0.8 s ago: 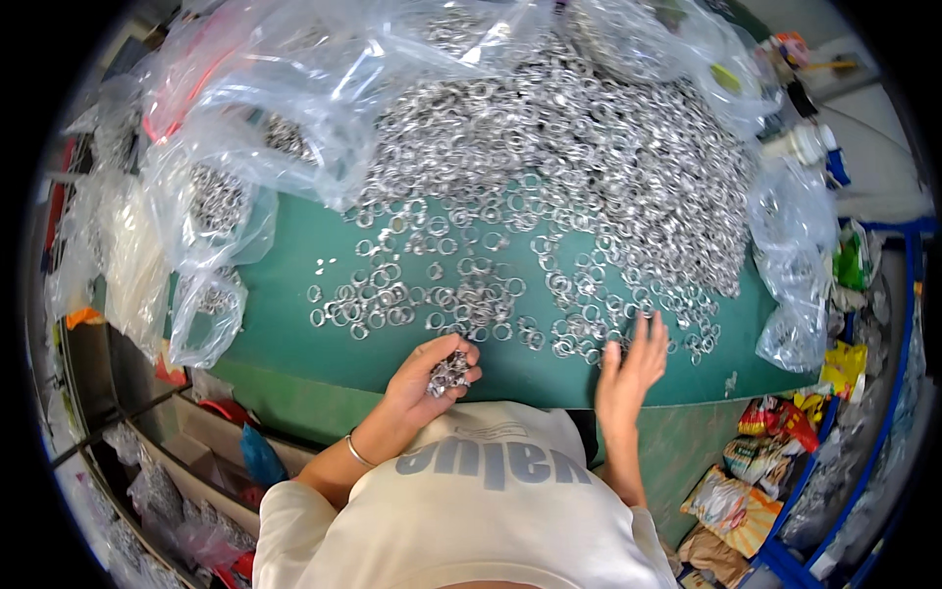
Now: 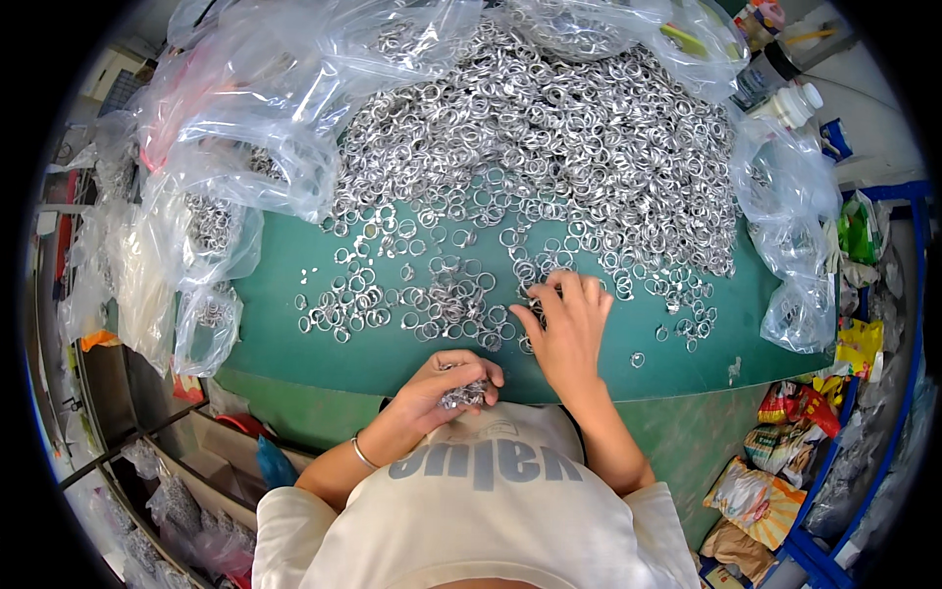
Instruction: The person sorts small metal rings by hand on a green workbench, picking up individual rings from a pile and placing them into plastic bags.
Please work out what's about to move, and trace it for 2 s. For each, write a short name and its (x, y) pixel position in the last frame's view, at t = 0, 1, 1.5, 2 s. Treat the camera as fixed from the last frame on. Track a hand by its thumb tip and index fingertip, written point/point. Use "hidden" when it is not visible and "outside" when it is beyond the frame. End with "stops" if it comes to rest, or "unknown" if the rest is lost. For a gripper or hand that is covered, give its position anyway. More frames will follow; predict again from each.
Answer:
handful of metal rings: (464, 395) (475, 331) (488, 312) (485, 330)
left hand: (474, 361)/(478, 376) (514, 333)/(514, 307) (517, 329)/(524, 320) (514, 296)/(523, 307)
right hand: (527, 304)/(536, 295) (546, 319)/(538, 300) (537, 327)/(533, 308) (550, 306)/(549, 282)

